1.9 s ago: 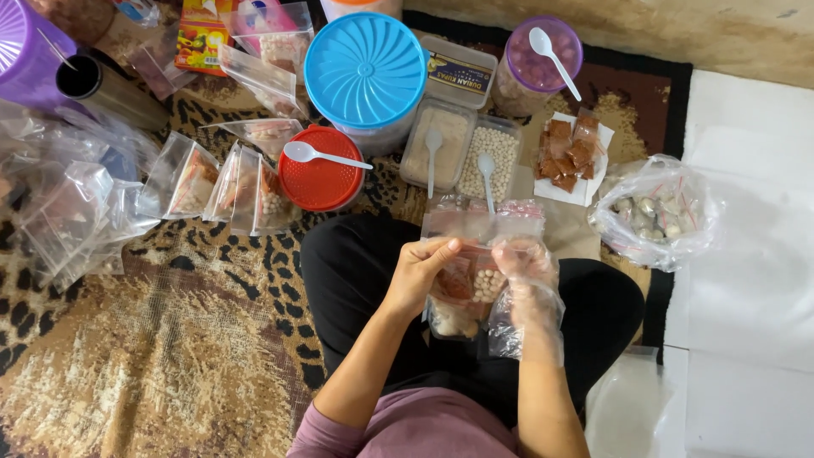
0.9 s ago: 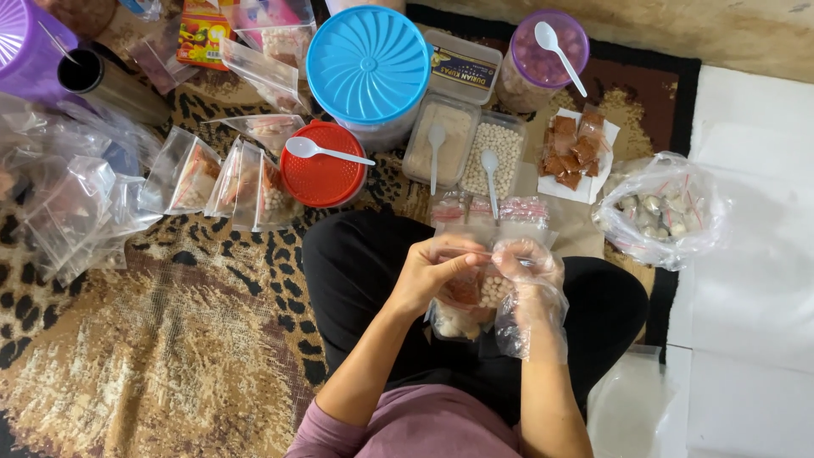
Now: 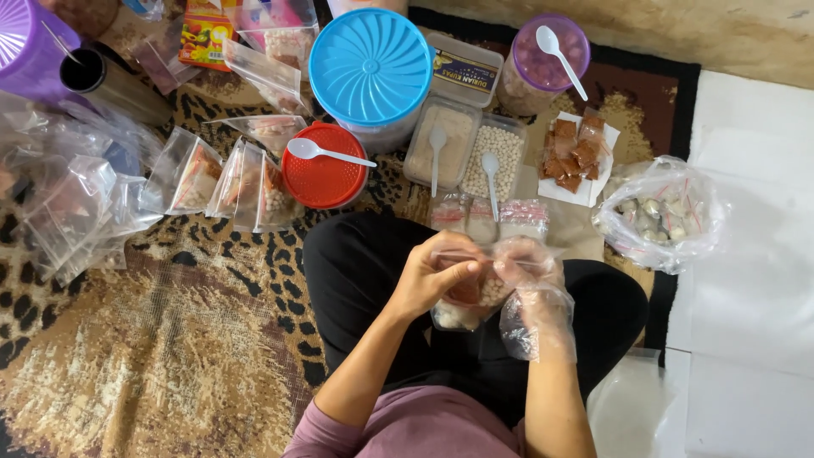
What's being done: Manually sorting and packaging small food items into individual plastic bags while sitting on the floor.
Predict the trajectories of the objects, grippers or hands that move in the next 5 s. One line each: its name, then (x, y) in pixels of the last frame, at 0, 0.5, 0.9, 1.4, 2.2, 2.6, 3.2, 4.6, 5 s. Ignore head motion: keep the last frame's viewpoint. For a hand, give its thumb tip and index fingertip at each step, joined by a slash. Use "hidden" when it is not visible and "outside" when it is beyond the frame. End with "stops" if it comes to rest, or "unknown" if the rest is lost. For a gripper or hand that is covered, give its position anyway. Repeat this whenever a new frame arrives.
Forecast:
clear zip pouch filled with snacks: (476, 285) (479, 289) (476, 288) (480, 285) (481, 287) (486, 265) (488, 255) (487, 242) (485, 248)
left hand: (490, 267)/(485, 248) (486, 263)/(483, 257) (485, 264)/(480, 253) (495, 270)/(490, 253) (479, 250)/(481, 249) (453, 231)/(454, 237) (491, 238)/(480, 246) (442, 221)/(439, 232) (439, 222)/(443, 227)
right hand: (494, 259)/(499, 257) (488, 264)/(494, 264) (488, 259)/(494, 260) (495, 248)/(506, 256) (515, 251)/(530, 259) (527, 248)/(540, 255) (502, 253)/(500, 229) (529, 250)/(522, 262) (524, 230)/(526, 241)

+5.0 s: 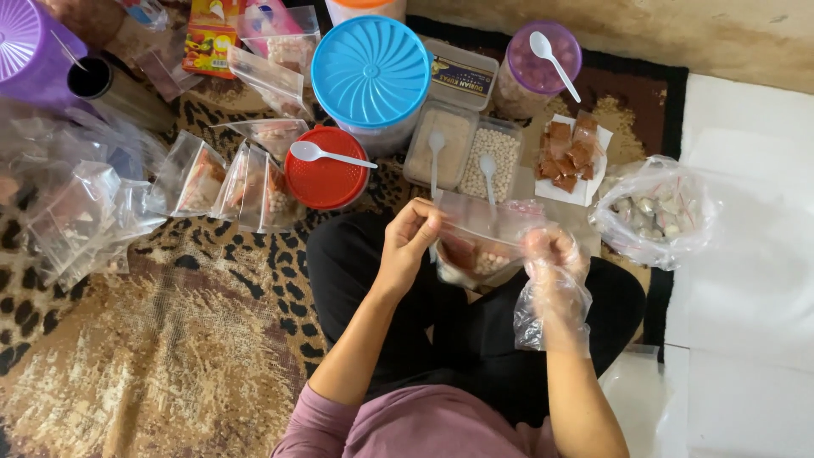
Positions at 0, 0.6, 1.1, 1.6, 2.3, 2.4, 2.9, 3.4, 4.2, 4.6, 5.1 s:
clear zip pouch filled with snacks: (483, 242) (472, 262) (484, 229) (491, 218) (499, 221) (500, 218) (514, 216) (517, 214) (491, 240) (488, 244) (485, 246)
left hand: (438, 215)/(443, 221) (468, 240)/(465, 236) (486, 260)/(476, 236) (483, 290)/(474, 237) (445, 244)/(469, 230) (431, 244)/(453, 212) (465, 272)/(434, 230) (456, 266)/(422, 220) (461, 241)/(465, 225) (477, 274)/(466, 228) (474, 284)/(475, 249)
right hand: (520, 225)/(522, 235) (492, 245)/(494, 251) (505, 223)/(526, 209) (483, 223)/(515, 201) (506, 219)/(538, 212) (503, 224)/(540, 217) (517, 214)/(556, 223) (511, 212)/(558, 219) (504, 219)/(510, 219) (513, 219)/(528, 216) (544, 218)/(540, 231)

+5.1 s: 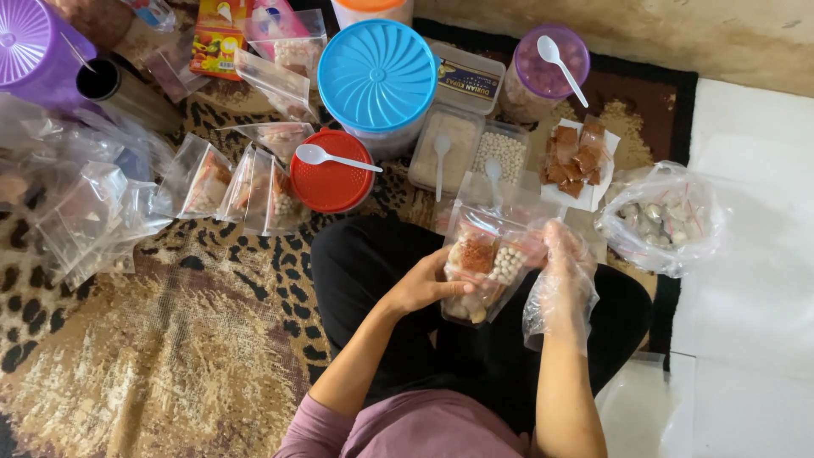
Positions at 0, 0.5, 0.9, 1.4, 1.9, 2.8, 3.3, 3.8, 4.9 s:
clear zip pouch filled with snacks: (491, 251) (476, 223) (172, 278) (179, 260) (184, 257) (187, 253) (195, 252) stops
left hand: (479, 290)/(480, 254) (475, 254)/(460, 235) (220, 286)/(206, 272) (205, 259)/(179, 256) (207, 255)/(186, 252) (214, 256)/(195, 252) (186, 303)/(167, 313) (452, 238)/(454, 231) (456, 245)/(455, 247)
right hand: (552, 224)/(547, 237) (520, 197)/(518, 208) (498, 201)/(490, 201) (481, 224)/(476, 225) (468, 229)/(463, 231) (464, 241)/(462, 241) (473, 236)/(470, 236) (535, 216)/(528, 213) (545, 220)/(539, 219)

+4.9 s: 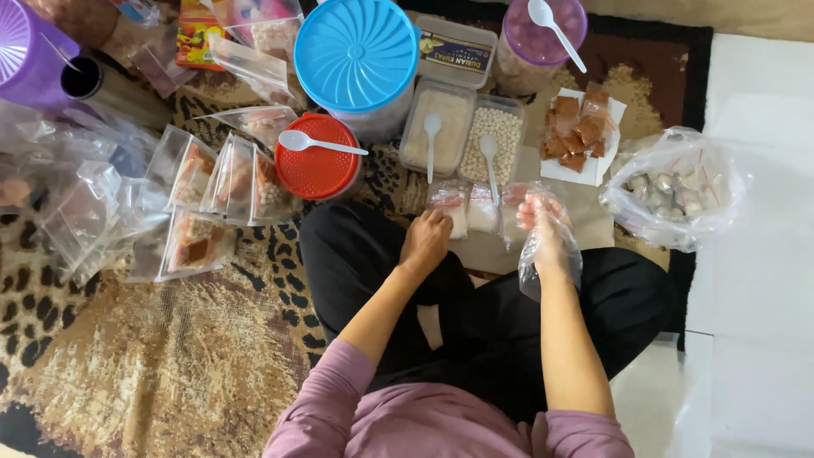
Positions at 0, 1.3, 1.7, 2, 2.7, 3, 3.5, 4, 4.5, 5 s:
small clear zip bag: (448, 210) (453, 233) (476, 229) (483, 255) (479, 254) (478, 255) (478, 255) (479, 247) (470, 249) (485, 260)
left hand: (447, 227)/(446, 229) (432, 217)/(430, 218) (476, 254)/(480, 245) (473, 251)/(477, 239) (468, 251)/(473, 242) (472, 257)/(476, 242) (472, 258)/(475, 244) (475, 254)/(470, 237) (460, 260)/(461, 243) (483, 275)/(482, 249)
right hand: (538, 197)/(532, 196) (472, 222)/(464, 226) (485, 244)/(496, 243) (482, 248)/(474, 247) (492, 253)/(481, 253) (493, 254)/(480, 254) (490, 256)/(479, 255) (460, 259)/(477, 246) (475, 250)/(488, 259) (480, 255)/(499, 243)

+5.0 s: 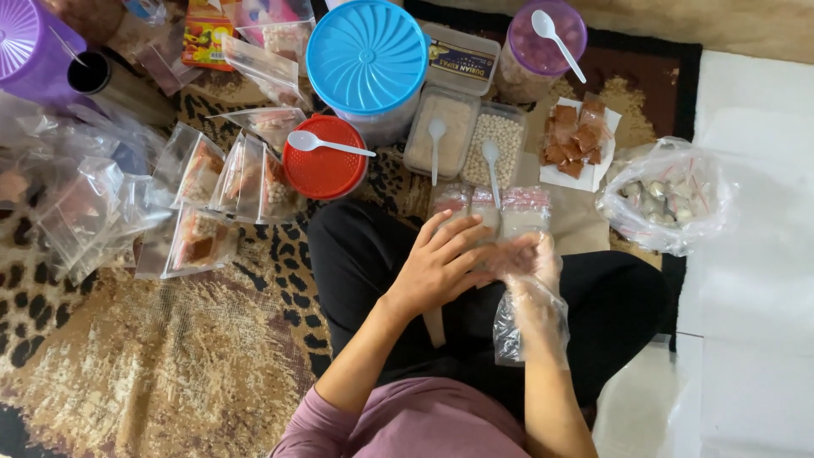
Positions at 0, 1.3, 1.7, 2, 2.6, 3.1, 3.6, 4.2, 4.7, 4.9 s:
small clear zip bag: (496, 257) (472, 217) (470, 199) (464, 189) (442, 166) (448, 163) (443, 161) (425, 152) (405, 152) (395, 153)
left hand: (497, 270)/(496, 245) (479, 243)/(477, 208) (478, 220)/(474, 186) (475, 206)/(471, 176) (438, 160)/(448, 156) (449, 160)/(454, 154) (443, 157)/(446, 150) (426, 154)/(428, 143) (404, 152)/(406, 139) (395, 155)/(395, 141)
right hand: (490, 253)/(507, 242) (479, 226)/(490, 206) (479, 208)/(482, 185) (481, 191)/(482, 178) (497, 173)/(521, 161) (510, 179)/(520, 175) (524, 177)/(529, 168) (475, 186)/(484, 184) (434, 163)/(433, 157) (424, 165)/(426, 151)

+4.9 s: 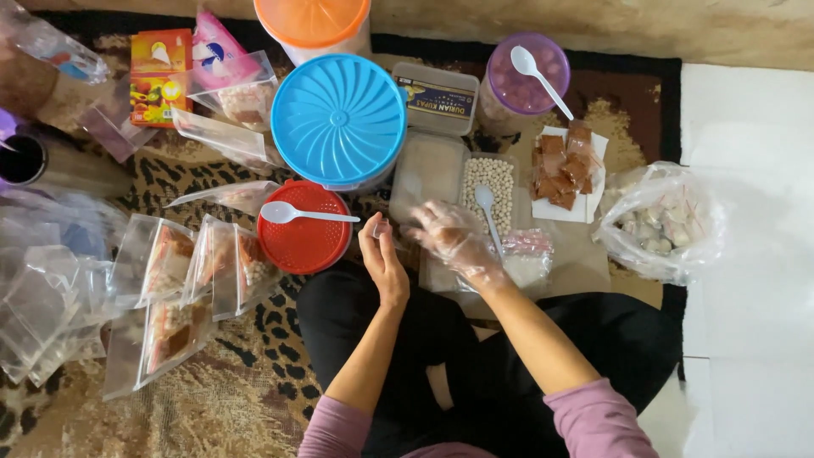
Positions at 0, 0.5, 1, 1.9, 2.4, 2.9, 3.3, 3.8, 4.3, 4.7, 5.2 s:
small clear zip bag: (380, 230) (408, 236) (399, 238) (485, 254) (487, 246) (483, 246) (493, 232) (506, 223) stops
white plastic spoon: (488, 214) (492, 211) (512, 221) (513, 204) (522, 207) (521, 213) (538, 205) (543, 210) stops
left hand: (381, 234)/(378, 216) (384, 237)/(399, 216) (377, 234)/(399, 216) (493, 268)/(485, 242) (495, 254)/(489, 228) (489, 255)/(480, 229) (501, 243)/(488, 216) (521, 231)/(507, 200) (506, 212)/(513, 197) (503, 204)/(506, 207) (506, 202)/(512, 201)
right hand: (412, 233)/(413, 217) (490, 247)/(501, 236) (521, 236)/(519, 242) (522, 198)/(523, 199) (541, 197)/(537, 200) (555, 206)/(536, 207) (583, 195)/(562, 199) (561, 195)/(546, 207) (556, 214)/(548, 217) (559, 210)/(548, 218) (563, 214)/(552, 217)

